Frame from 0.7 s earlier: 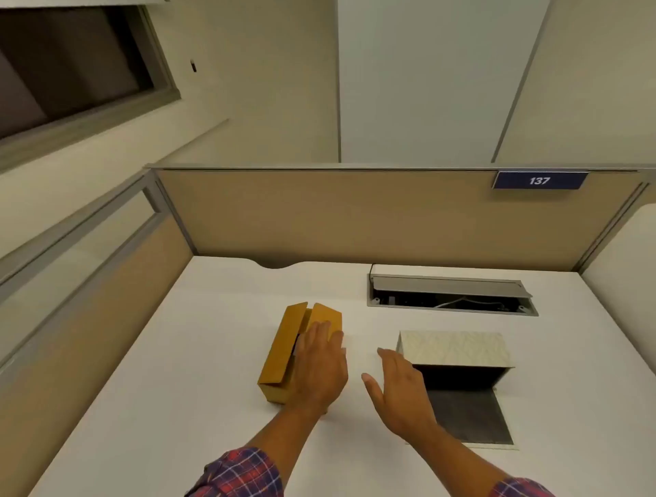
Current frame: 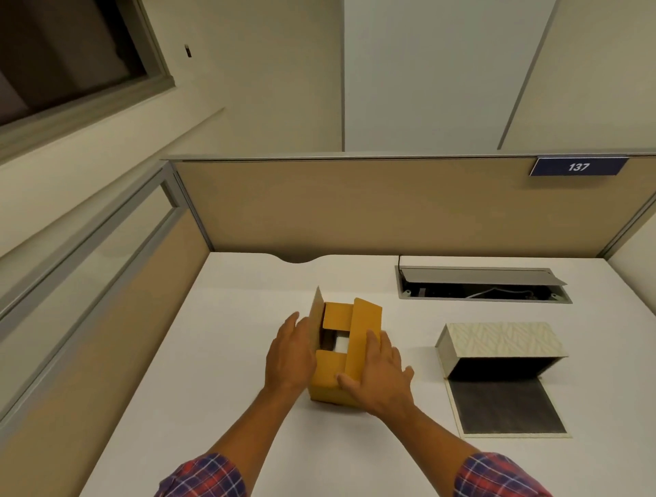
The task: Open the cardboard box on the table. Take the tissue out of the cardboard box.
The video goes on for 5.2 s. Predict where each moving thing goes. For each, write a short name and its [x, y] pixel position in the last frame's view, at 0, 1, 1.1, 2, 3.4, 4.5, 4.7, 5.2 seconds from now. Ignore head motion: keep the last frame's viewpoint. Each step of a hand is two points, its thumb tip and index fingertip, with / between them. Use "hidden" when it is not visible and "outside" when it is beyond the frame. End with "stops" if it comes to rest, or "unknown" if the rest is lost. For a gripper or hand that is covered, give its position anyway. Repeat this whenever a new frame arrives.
yellow-brown cardboard box: [343, 356] [349, 357] [347, 358] [350, 367] [349, 365] [351, 366] [348, 366] [336, 362]
stack of white tissues: [341, 343] [341, 343] [341, 343] [341, 343] [353, 346] [354, 351] [352, 349] [341, 321]
left hand: [306, 344]/[303, 318] [304, 341]/[302, 360] [307, 339]/[302, 359] [323, 403]/[308, 342] [362, 347]/[339, 353] [361, 339]/[357, 349] [359, 334]/[359, 342] [322, 308]/[334, 307]
right hand: [339, 372]/[371, 333] [364, 363]/[373, 352] [362, 359]/[372, 360] [357, 345]/[365, 305] [370, 367]/[378, 335] [369, 367]/[381, 344] [366, 363]/[379, 342] [357, 357]/[384, 314]

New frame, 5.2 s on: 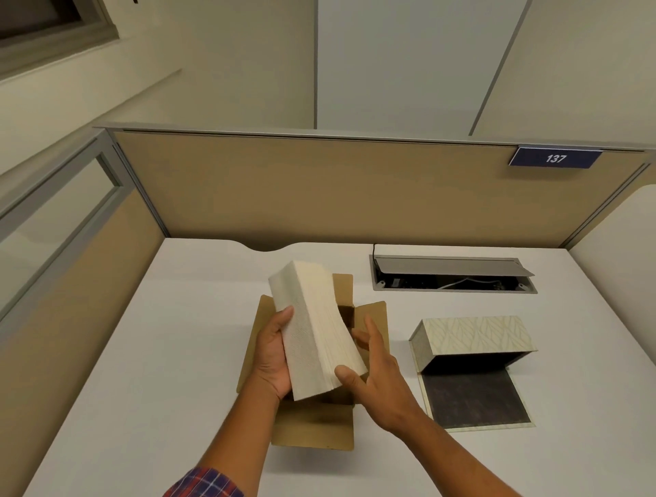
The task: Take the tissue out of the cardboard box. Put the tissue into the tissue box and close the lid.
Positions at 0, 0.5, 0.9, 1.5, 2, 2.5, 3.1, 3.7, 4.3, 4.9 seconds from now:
stack of white tissues: [316, 329] [362, 327] [450, 360] [505, 390] [490, 379] [488, 377] [486, 377] [493, 382] [493, 382] hidden
cream patterned tissue box: [473, 360] [473, 360] [473, 360] [473, 360] [473, 360] [473, 360] [473, 360] [481, 356] [494, 367] [495, 391]
left hand: [294, 310]/[306, 307] [338, 311]/[354, 301] [387, 322]/[386, 315] [449, 381]/[459, 388] [441, 373]/[443, 380] [436, 364]/[438, 376] [437, 365]/[440, 371] [438, 361]/[425, 344] [447, 369]/[440, 353] [450, 398]/[439, 406]
right hand: [333, 369]/[362, 316] [374, 373]/[421, 327] [486, 367]/[481, 361] [537, 379]/[530, 388] [517, 364]/[515, 376] [515, 360]/[509, 377] [513, 362]/[508, 371] [540, 345]/[530, 338] [552, 362]/[540, 357] [560, 401]/[568, 439]

